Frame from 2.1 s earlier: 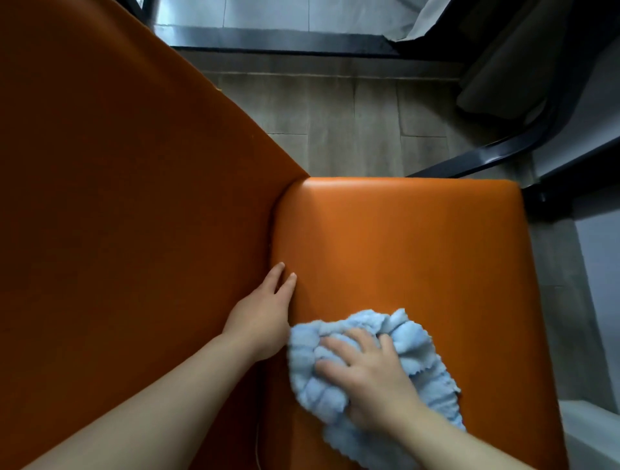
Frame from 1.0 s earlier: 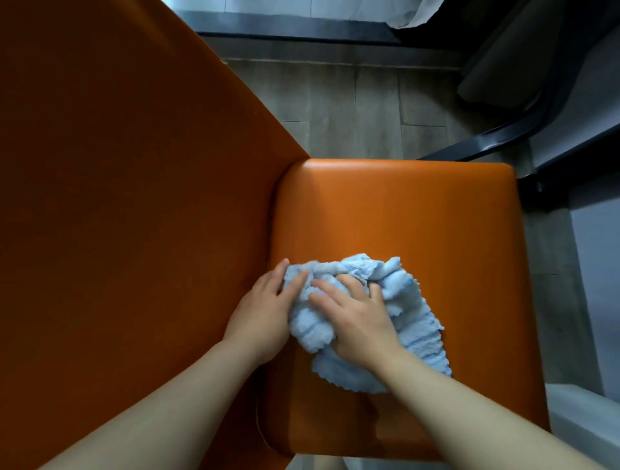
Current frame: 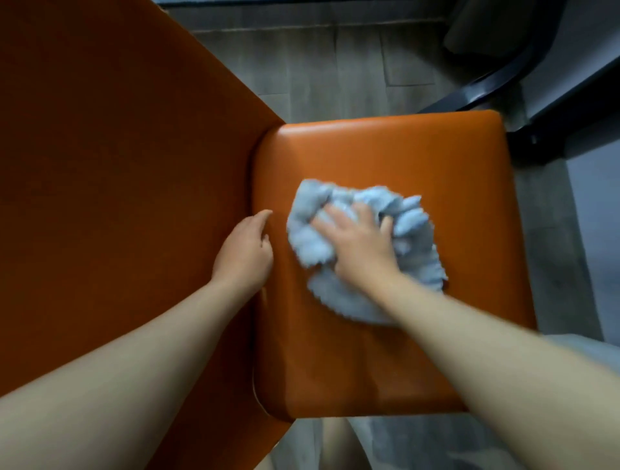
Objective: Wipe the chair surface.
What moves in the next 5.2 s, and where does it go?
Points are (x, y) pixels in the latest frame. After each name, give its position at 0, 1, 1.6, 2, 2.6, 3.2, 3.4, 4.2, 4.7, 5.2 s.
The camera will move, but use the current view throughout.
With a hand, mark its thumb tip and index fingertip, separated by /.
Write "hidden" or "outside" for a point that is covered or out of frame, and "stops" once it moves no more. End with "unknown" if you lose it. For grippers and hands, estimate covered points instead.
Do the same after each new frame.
light blue cleaning cloth: (366, 250) (347, 326) (384, 246) (408, 269) (482, 175) (502, 281) (416, 302) (410, 456) outside outside
left hand: (263, 229)/(265, 204) (241, 230)/(242, 201) (291, 253)/(299, 206) (328, 235)/(319, 174) (327, 259)/(325, 183) (297, 285)/(320, 241) (290, 309)/(308, 263) (307, 388)/(319, 333) (301, 398)/(314, 347) (267, 379)/(261, 329)
right hand: (331, 244)/(310, 219) (319, 366)/(306, 355) (363, 226)/(345, 219) (374, 272)/(365, 242) (447, 162)/(465, 132) (480, 261)/(501, 238) (384, 311)/(385, 266) (418, 469)/(397, 432) outside/(392, 468) outside

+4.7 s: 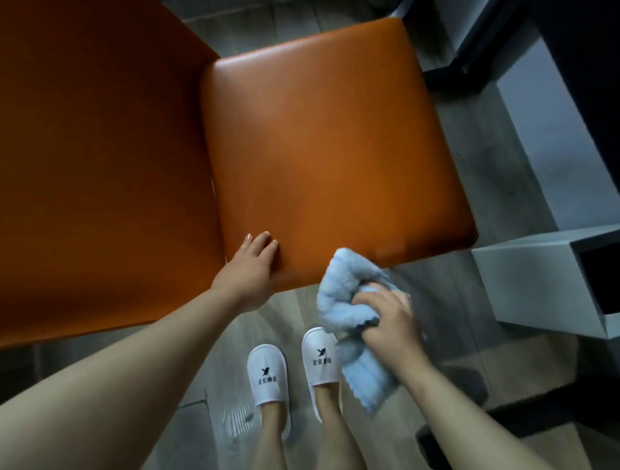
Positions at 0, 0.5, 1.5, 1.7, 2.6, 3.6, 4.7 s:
light blue cleaning cloth: (360, 320) (316, 337) (263, 254) (285, 259) (324, 257) (371, 286) (465, 256)
left hand: (268, 269)/(274, 230) (232, 246)/(221, 210) (187, 238)/(186, 197) (190, 242)/(194, 199) (196, 243)/(201, 205) (244, 254)/(251, 224) (303, 230)/(291, 188)
right hand: (366, 318)/(351, 303) (320, 343)/(302, 330) (233, 263)/(213, 221) (247, 283)/(224, 269) (290, 238)/(270, 238) (355, 266)/(346, 243) (481, 243)/(511, 224)

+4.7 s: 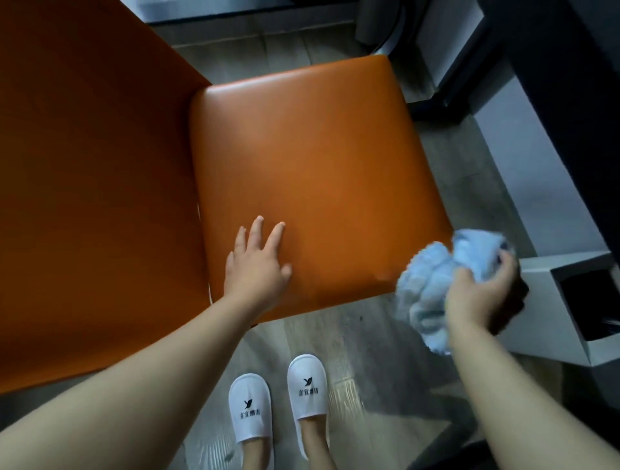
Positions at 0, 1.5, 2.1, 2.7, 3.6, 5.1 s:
light blue cleaning cloth: (453, 286) (282, 310) (215, 373) outside (65, 26) (161, 117)
left hand: (292, 258)/(281, 215) (293, 303)/(314, 303) (59, 258)/(96, 239) unknown
right hand: (469, 273)/(497, 254) (308, 356)/(300, 288) (225, 341)/(229, 227) outside outside (189, 104)/(226, 110)

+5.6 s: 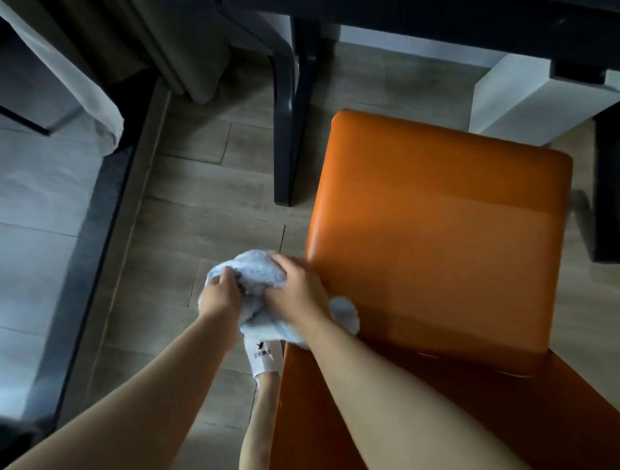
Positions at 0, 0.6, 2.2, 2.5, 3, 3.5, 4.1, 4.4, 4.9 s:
light blue cleaning cloth: (266, 296) (279, 279) (583, 289) (447, 258) (370, 323) (343, 463) (332, 349) (504, 403) (419, 395)
left hand: (232, 271)/(238, 274) (255, 258)/(257, 263) (404, 243)/(408, 212) (347, 266)/(346, 241) (282, 320)/(292, 319) (277, 323)/(295, 331) (283, 313)/(289, 316) (291, 316)/(298, 311) (290, 315)/(298, 306)
right hand: (265, 284)/(266, 257) (285, 264)/(291, 238) (605, 277)/outside (463, 240)/(482, 200) (355, 301)/(377, 263) (282, 445)/(284, 410) (303, 291)/(307, 295) (436, 354)/(448, 357) (364, 355)/(359, 337)

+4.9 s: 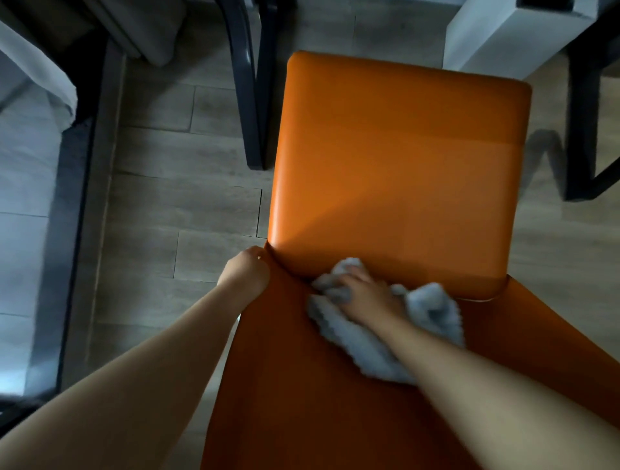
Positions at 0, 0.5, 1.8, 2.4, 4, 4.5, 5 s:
light blue cleaning cloth: (383, 322) (306, 315) (301, 294) (308, 263) (444, 315) (339, 317) (330, 305)
left hand: (258, 262)/(267, 254) (263, 257)/(262, 254) (245, 258)/(217, 232) (222, 269)/(209, 247) (299, 279)/(311, 266) (251, 242)/(256, 228) (244, 254)/(254, 231)
right hand: (331, 292)/(328, 278) (275, 274)/(273, 263) (277, 244)/(284, 258) (307, 233)/(302, 226) (421, 296)/(424, 295) (323, 298)/(329, 314) (280, 270)/(283, 278)

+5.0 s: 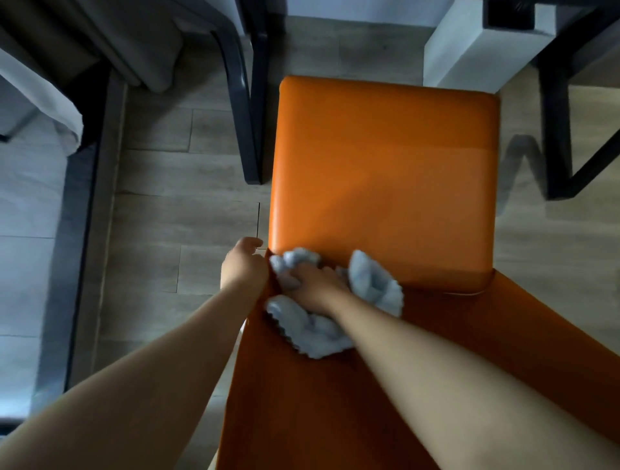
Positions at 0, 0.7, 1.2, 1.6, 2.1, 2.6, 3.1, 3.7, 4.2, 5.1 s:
light blue cleaning cloth: (329, 302) (353, 307) (415, 309) (560, 295) (307, 305) (391, 321) (332, 310) (329, 325) (425, 327) (384, 331)
left hand: (248, 259)/(256, 237) (286, 266)/(292, 249) (289, 272)/(297, 259) (284, 272)/(296, 251) (266, 263)/(263, 259) (255, 284)/(270, 294) (246, 286)/(258, 283) (264, 283)/(268, 286) (266, 287)/(260, 275) (242, 286)/(262, 300)
right hand: (281, 271)/(284, 280) (318, 284)/(319, 283) (360, 293)/(361, 276) (463, 279)/(466, 274) (266, 287)/(267, 288) (346, 303)/(356, 307) (303, 287)/(306, 287) (304, 306)/(313, 319) (395, 313)/(394, 299) (351, 312)/(348, 308)

